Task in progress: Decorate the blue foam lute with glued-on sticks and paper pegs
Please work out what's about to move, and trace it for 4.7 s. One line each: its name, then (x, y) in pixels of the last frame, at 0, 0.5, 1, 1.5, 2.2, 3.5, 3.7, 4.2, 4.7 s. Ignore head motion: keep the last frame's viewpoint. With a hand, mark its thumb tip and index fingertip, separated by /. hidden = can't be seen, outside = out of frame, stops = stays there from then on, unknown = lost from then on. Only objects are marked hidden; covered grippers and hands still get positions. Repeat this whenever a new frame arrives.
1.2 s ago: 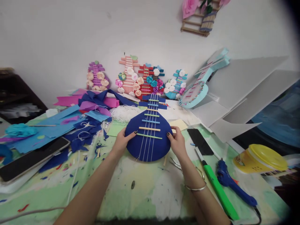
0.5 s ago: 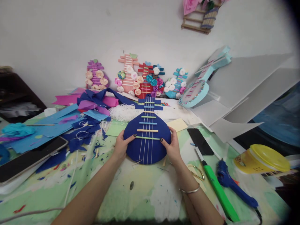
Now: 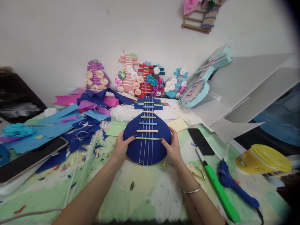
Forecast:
right hand: (162, 138)/(168, 127) (163, 138)/(168, 127) (163, 138)/(169, 128) (164, 139)/(163, 138) (163, 139)/(162, 140) (186, 131)/(186, 128) (196, 138)/(200, 136) (193, 139)/(199, 137) (208, 147)/(207, 142)

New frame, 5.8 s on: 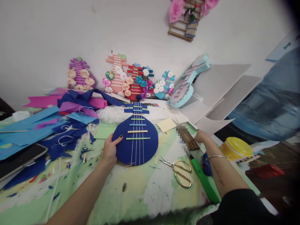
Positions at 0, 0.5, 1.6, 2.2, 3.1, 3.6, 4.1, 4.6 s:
right hand: (194, 141)/(195, 138) (195, 141)/(195, 139) (195, 141)/(195, 139) (188, 131)/(188, 129) (150, 139)/(157, 126) stops

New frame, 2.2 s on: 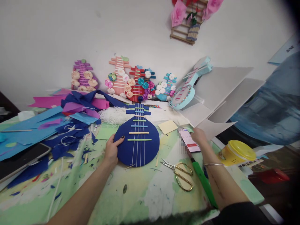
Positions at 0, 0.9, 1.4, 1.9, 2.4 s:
right hand: (189, 133)/(189, 131) (151, 140)/(158, 128) stops

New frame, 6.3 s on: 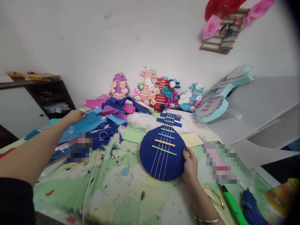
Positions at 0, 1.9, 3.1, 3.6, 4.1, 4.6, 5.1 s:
small light blue paper piece: hidden (101, 119) (101, 100) (153, 142) (143, 168) (144, 171) (142, 176)
left hand: (87, 113)/(85, 115) (102, 122)/(99, 121) (92, 95)/(96, 98) (147, 141)/(151, 132) (151, 164)/(151, 163) (148, 165)/(145, 163) (147, 163)/(142, 165)
right hand: (184, 149)/(183, 146) (183, 148)/(182, 146) (179, 149)/(182, 143) (167, 155)/(168, 145) (151, 180)/(145, 169) (141, 175)/(145, 168) (146, 181)/(146, 176)

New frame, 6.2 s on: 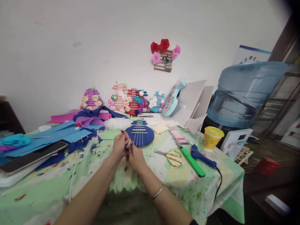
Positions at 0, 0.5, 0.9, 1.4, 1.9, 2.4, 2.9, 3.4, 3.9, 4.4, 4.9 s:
small light blue paper piece: (127, 148) (132, 141) (135, 140) (132, 140) (137, 138) (133, 142) (134, 141) (132, 141) (135, 139) stops
left hand: (124, 128)/(126, 139) (132, 136)/(135, 133) (136, 138)/(139, 133) (134, 135)/(134, 137) (137, 139)/(141, 135) (134, 137)/(134, 134) (135, 137)/(138, 133) (132, 133)/(134, 135) (136, 136)/(141, 135) (136, 138)/(135, 138) (137, 139)/(138, 138)
right hand: (129, 149)/(126, 148) (132, 144)/(131, 149) (132, 146)/(133, 147) (130, 145)/(130, 152) (133, 145)/(136, 150) (132, 147)/(131, 145) (135, 148)/(134, 150) (131, 148)/(131, 152) (134, 144)/(135, 149) (134, 143)/(134, 148) (137, 144)/(136, 149)

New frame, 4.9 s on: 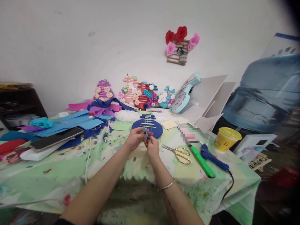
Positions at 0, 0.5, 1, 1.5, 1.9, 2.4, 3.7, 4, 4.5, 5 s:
small light blue paper piece: (146, 134) (145, 136) (145, 133) (148, 135) (142, 131) (146, 130) (145, 128) (147, 131) (144, 128) (151, 135)
left hand: (148, 132)/(148, 131) (147, 131)/(148, 130) (146, 131)/(147, 130) (149, 132)/(151, 131) (145, 129)/(144, 128) (150, 133)/(151, 132) (148, 134)/(148, 131) (148, 134)/(150, 132) (147, 136)/(146, 134) (151, 138)/(154, 136)
right hand: (147, 137)/(146, 142) (146, 136)/(144, 141) (146, 136)/(144, 133) (150, 138)/(145, 141) (144, 138)/(141, 139) (146, 138)/(145, 141) (145, 142)/(143, 143) (142, 141)/(145, 145) (141, 138)/(141, 141) (151, 136)/(150, 134)

